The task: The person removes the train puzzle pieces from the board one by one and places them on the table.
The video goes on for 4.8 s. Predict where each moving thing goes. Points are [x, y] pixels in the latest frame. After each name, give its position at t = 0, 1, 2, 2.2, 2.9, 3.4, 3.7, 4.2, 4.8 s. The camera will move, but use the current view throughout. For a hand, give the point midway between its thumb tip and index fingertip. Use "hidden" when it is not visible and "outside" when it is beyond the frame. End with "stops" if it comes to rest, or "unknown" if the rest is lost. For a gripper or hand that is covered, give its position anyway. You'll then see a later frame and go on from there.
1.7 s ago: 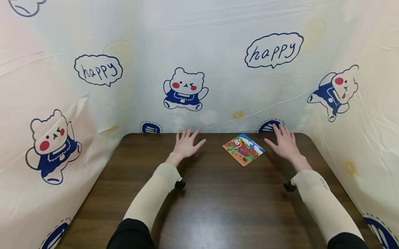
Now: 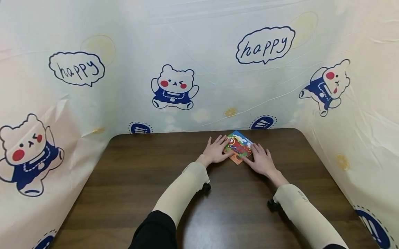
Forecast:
colorful train puzzle board: [238, 147] [233, 149] [225, 153] [223, 153] [215, 157] [208, 158] [203, 161] [199, 163] [195, 165]
red and white puzzle piece: [248, 145] [243, 145] [233, 148] [231, 148] [223, 151] [216, 152] [211, 154] [207, 155] [202, 157]
blue sky and cloud puzzle piece: [242, 140] [236, 141] [226, 144] [224, 145] [215, 148] [208, 149] [204, 152] [199, 153] [194, 156]
left hand: [226, 146] [219, 150] [215, 152] [213, 153] [206, 157] [198, 159] [193, 161] [188, 162] [183, 166]
right hand: [241, 151] [238, 152] [229, 154] [227, 154] [219, 157] [213, 158] unknown

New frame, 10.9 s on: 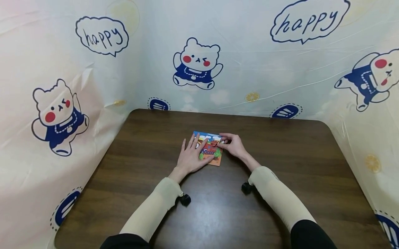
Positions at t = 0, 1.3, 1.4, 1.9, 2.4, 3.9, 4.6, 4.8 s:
red and white puzzle piece: [217, 141] [216, 141] [216, 141] [220, 141] [238, 142] [241, 142] stops
right hand: [213, 139] [214, 139] [214, 139] [219, 138] [236, 141] [238, 142] stops

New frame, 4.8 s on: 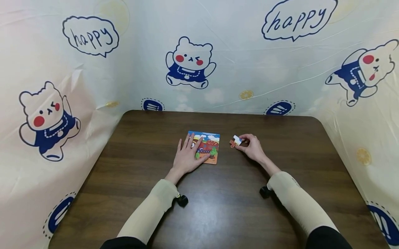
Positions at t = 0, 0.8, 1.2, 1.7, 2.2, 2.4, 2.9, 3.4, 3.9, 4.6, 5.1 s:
red and white puzzle piece: [236, 142] [243, 139] [242, 140] [240, 140] [247, 139] [249, 137] [249, 139] [258, 141] [266, 142] [259, 143] [259, 143]
right hand: [232, 143] [240, 134] [238, 136] [238, 139] [243, 134] [243, 134] [243, 136] [254, 138] [260, 141] [253, 141] [251, 135]

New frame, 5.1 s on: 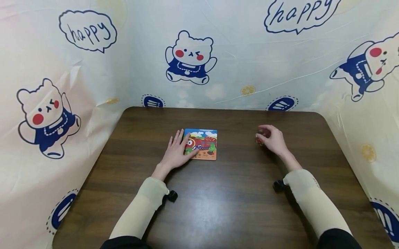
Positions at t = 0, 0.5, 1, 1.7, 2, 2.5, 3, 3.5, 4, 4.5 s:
blue sky and cloud puzzle piece: [201, 134] [201, 134] [201, 134] [201, 134] [201, 135] [201, 134] [201, 135] [201, 135] [201, 135] [212, 135]
right hand: [252, 131] [219, 132] [203, 134] [198, 135] [197, 135] [197, 135] [196, 135] [196, 135] [198, 135] [211, 134]

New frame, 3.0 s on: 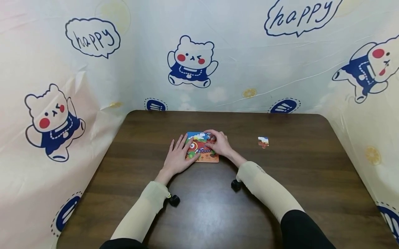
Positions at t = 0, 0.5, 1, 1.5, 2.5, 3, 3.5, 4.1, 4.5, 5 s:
blue sky and cloud puzzle piece: [202, 138] [203, 138] [203, 137] [214, 137] [245, 137] [244, 139] [243, 141] stops
right hand: [198, 138] [198, 138] [200, 137] [213, 137] [242, 137] [243, 139] [243, 141] [239, 136] [224, 135] [202, 137]

